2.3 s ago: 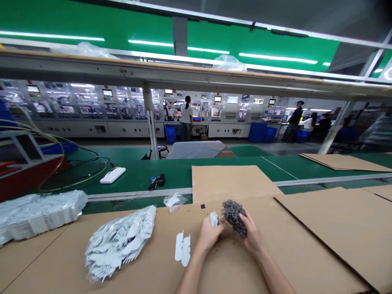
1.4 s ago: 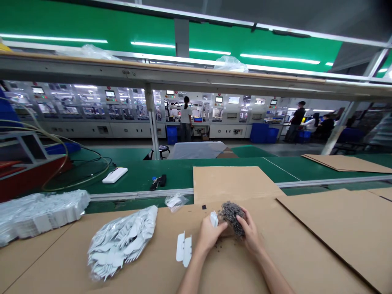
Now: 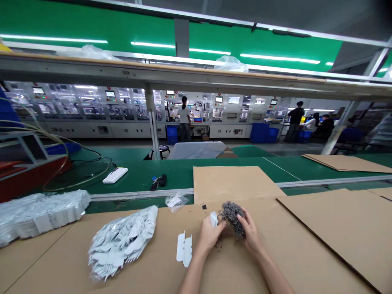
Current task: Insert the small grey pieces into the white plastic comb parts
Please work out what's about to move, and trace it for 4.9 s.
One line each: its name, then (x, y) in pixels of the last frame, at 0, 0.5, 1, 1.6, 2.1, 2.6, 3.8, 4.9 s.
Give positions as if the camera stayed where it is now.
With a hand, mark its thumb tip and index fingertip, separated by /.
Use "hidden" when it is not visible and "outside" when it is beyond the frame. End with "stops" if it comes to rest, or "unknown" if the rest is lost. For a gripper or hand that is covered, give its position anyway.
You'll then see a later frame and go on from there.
clump of small grey pieces: (234, 217) (234, 216) (236, 214) (248, 210) (237, 214) stops
handful of white plastic combs: (214, 219) (213, 218) (208, 215) (199, 197) (209, 217) (214, 217) (216, 223) hidden
left hand: (225, 222)/(221, 220) (225, 222)/(221, 219) (217, 217)/(214, 219) (201, 200)/(199, 194) (206, 226)/(210, 224) (225, 225)/(221, 217) (229, 228)/(226, 221) unknown
right hand: (240, 215)/(239, 208) (241, 214)/(240, 207) (243, 213)/(242, 205) (256, 208)/(249, 202) (243, 209)/(239, 205) (239, 211)/(235, 204) (240, 213)/(240, 204) (242, 212)/(239, 204)

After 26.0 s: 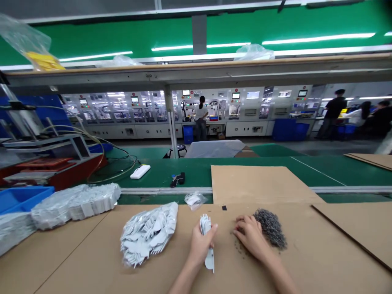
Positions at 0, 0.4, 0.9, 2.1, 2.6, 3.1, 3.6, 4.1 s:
handful of white plastic combs: (205, 225) (209, 230) (212, 230) (205, 226) (209, 229) (202, 226) (206, 227) (211, 229)
single white plastic comb: hidden hidden hidden (216, 236) (219, 241) (212, 252) (212, 252) hidden
small grey piece: hidden hidden hidden hidden hidden hidden (236, 228) (224, 231)
left hand: (217, 224)/(212, 228) (222, 229)/(220, 232) (223, 231)/(221, 236) (215, 225)/(212, 229) (218, 229)/(216, 232) (208, 229)/(207, 229) (212, 229)/(211, 232) (222, 232)/(219, 235)
right hand: (236, 230)/(237, 233) (225, 231)/(225, 235) (228, 232)/(225, 230) (223, 235)/(221, 239) (226, 239)/(225, 243) (239, 239)/(239, 240) (238, 230)/(236, 229) (227, 235)/(223, 232)

